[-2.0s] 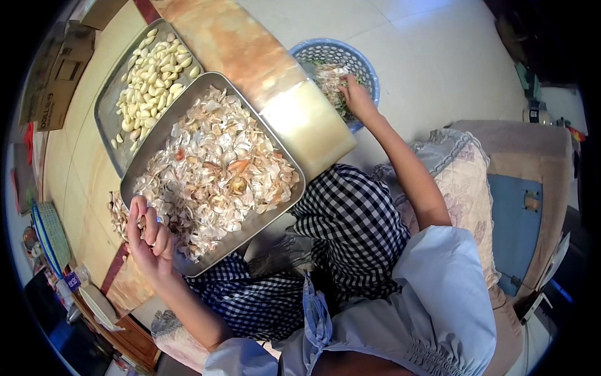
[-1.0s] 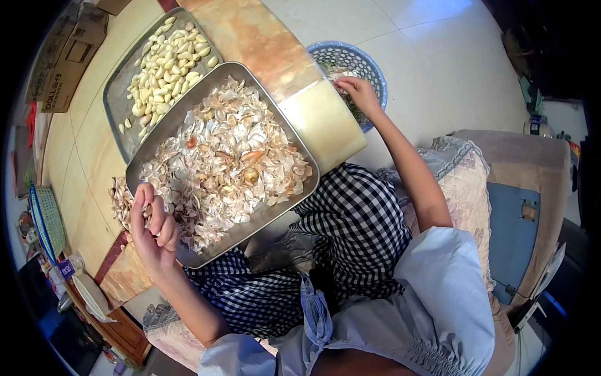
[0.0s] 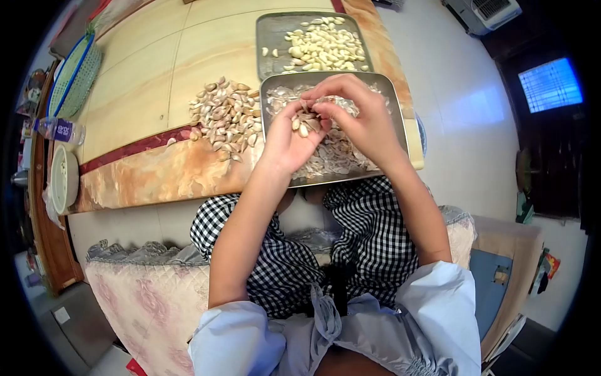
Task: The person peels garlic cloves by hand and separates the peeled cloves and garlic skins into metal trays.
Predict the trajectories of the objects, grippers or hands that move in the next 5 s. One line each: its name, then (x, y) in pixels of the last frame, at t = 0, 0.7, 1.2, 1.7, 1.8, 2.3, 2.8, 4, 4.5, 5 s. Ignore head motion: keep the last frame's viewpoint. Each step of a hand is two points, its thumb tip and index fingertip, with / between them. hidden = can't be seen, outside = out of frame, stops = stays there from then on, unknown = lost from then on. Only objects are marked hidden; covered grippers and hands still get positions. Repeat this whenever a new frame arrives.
handful of unpeeled garlic cloves: (305, 122) (279, 126) (275, 124) (279, 125) (278, 124) (266, 122) (249, 118) (246, 113) stops
left hand: (298, 96)/(309, 94) (277, 94)/(278, 110) (279, 90)/(269, 115) (283, 90)/(273, 115) (282, 89)/(271, 114) (268, 86)/(258, 112) (249, 83)/(241, 109) (243, 77)/(236, 103) stops
right hand: (321, 104)/(320, 92) (354, 86)/(351, 77) (351, 143)/(347, 129) (356, 128)/(349, 115) (356, 127)/(350, 112) (332, 138)/(331, 124) (315, 156)/(296, 152) (316, 152)/(302, 118) (324, 134)/(324, 117) (317, 139)/(316, 126)

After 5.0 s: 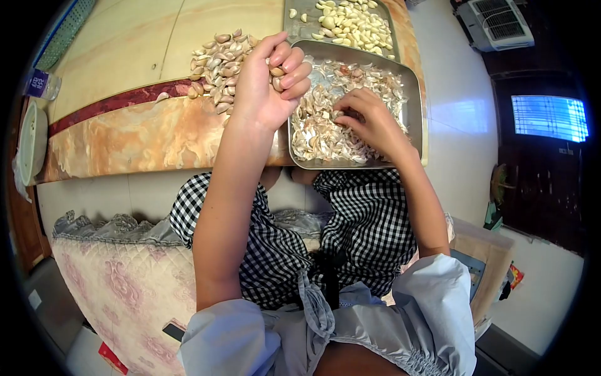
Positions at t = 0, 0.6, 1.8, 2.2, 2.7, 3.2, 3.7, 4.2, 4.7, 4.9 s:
handful of unpeeled garlic cloves: (277, 75) (286, 75) (306, 84) (351, 107) (356, 99) (351, 91) (361, 101) (354, 91) hidden hidden
handful of garlic skins: hidden (356, 109) (385, 104) (395, 103) (394, 105) (390, 106) (398, 106) (397, 107) (401, 104) (401, 105)
pale garlic clove: hidden hidden (367, 93) (384, 99) (381, 100) (380, 88) (382, 81) hidden hidden hidden
left hand: (284, 31)/(269, 60) (294, 31)/(278, 59) (315, 43)/(300, 68) (367, 63)/(352, 103) (379, 99)/(380, 90) (381, 89)/(379, 84) (376, 73)/(387, 84) (362, 59)/(372, 83) (388, 116)/(391, 96) (388, 111)/(387, 87)
right hand: (339, 121)/(340, 106) (337, 115)/(354, 81) (387, 86)/(366, 65) (396, 87)/(385, 62) (399, 87)/(388, 63) (394, 89)/(380, 66) (403, 89)/(397, 69) (400, 89)/(388, 66) (410, 87)/(389, 58) (409, 88)/(390, 58)

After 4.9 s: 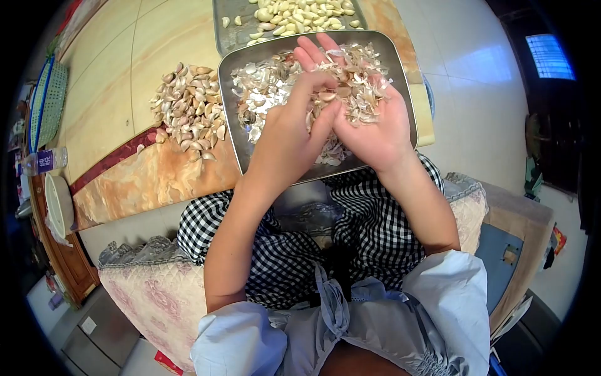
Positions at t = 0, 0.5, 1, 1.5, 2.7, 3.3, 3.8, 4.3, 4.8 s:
handful of unpeeled garlic cloves: hidden hidden hidden hidden (266, 92) (282, 106) (264, 101) (274, 99) (281, 92)
handful of garlic skins: (357, 88) (355, 92) (355, 93) hidden (346, 102) (351, 107) (348, 102) (352, 113) (351, 119)
left hand: (334, 105)/(325, 74) (318, 89)/(314, 75) (326, 101)/(327, 82) (329, 111)/(332, 89) (285, 54)/(306, 56) (283, 60)/(305, 78) (255, 54)/(281, 79) (279, 50)/(301, 68) (313, 75)/(317, 62)
right hand: (362, 63)/(322, 35) (360, 64)/(317, 38) (355, 74)/(315, 42) unknown

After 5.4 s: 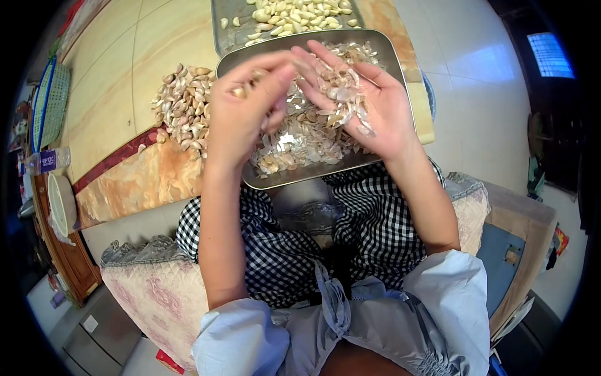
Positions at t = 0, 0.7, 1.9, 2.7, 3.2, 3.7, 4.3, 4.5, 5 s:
handful of unpeeled garlic cloves: (246, 89) (274, 113) hidden hidden hidden hidden hidden hidden hidden
handful of garlic skins: (343, 95) (353, 99) (349, 91) (342, 108) (339, 107) (334, 109) (338, 99) (360, 95) (360, 97)
left hand: (282, 63)/(292, 56) (319, 122)/(332, 111) (208, 75)/(198, 69) (326, 96)/(332, 82) (326, 88)/(326, 71) (324, 86)/(325, 72) (241, 64)/(233, 61) (199, 81)/(195, 77) (222, 71)/(216, 54)
right hand: (359, 55)/(309, 47) (357, 69)/(328, 59) (359, 59)/(318, 42) (349, 61)/(306, 52) (344, 64)/(307, 54) (341, 65)/(305, 56) (347, 65)/(311, 48) (371, 60)/(340, 42) (375, 58)/(336, 39)

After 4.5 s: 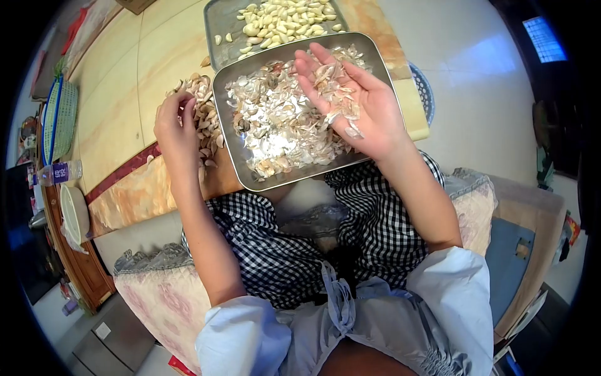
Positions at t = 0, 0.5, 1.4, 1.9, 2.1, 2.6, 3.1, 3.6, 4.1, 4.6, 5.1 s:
handful of garlic skins: (337, 96) (336, 98) (304, 114) (310, 121) (306, 121) (305, 118) (307, 120) (307, 123) (303, 122) (305, 130) (302, 132)
unpeeled garlic clove: (324, 73) (319, 78) (253, 85) (250, 93) (248, 96) (245, 103) (250, 102) (255, 102) (260, 101) (256, 104) (252, 108)
left hand: (193, 97)/(190, 93) (212, 87)/(204, 72) (261, 87)/(260, 78) (288, 103)/(285, 88) (283, 98)/(283, 82) (267, 84)/(275, 81) (278, 100)/(275, 80) (282, 108)/(276, 94) (276, 91)/(269, 80) (286, 101)/(274, 87) (276, 96)/(272, 98)
right hand: (345, 61)/(312, 48) (347, 59)/(307, 46) (311, 72)/(269, 69) (308, 73)/(267, 73) (309, 76)/(270, 75) (312, 74)/(271, 72) (309, 75)/(268, 73) (309, 80)/(269, 79) (306, 83)/(267, 80) (305, 84)/(269, 80) (311, 87)/(272, 82)

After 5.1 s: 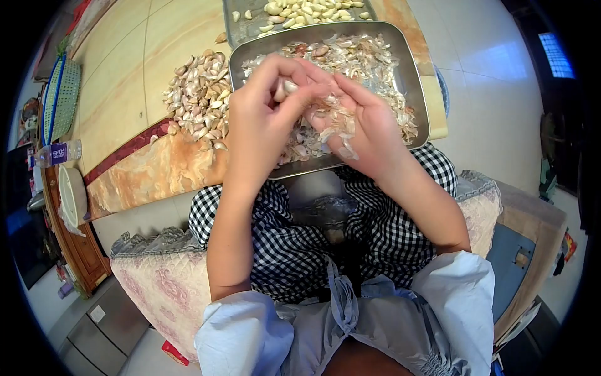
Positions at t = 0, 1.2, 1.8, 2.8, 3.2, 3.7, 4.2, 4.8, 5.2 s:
handful of garlic skins: (335, 120) (413, 85) (425, 88) hidden hidden hidden hidden hidden hidden
round brown garlic piece: hidden (366, 122) (366, 122) (366, 122) (359, 119) (382, 109) (380, 107) (384, 112) hidden
orange-brown garlic clove: hidden (367, 109) (367, 109) (367, 109) (362, 110) (357, 112) (351, 113) stops
left hand: (313, 78)/(308, 80) (225, 60)/(217, 47) (253, 50)/(250, 33) (326, 104)/(326, 87) (333, 93)/(329, 82) (322, 79)/(299, 78) (342, 117)/(346, 94) (306, 83)/(324, 63) (299, 78)/(305, 64)
right hand: (348, 74)/(308, 63) (430, 51)/(404, 20) (443, 77)/(427, 70) (393, 97)/(387, 86) (363, 118)/(367, 109) (393, 81)/(388, 78) (383, 107)/(384, 94) (385, 88)/(385, 80) (359, 111)/(365, 102)

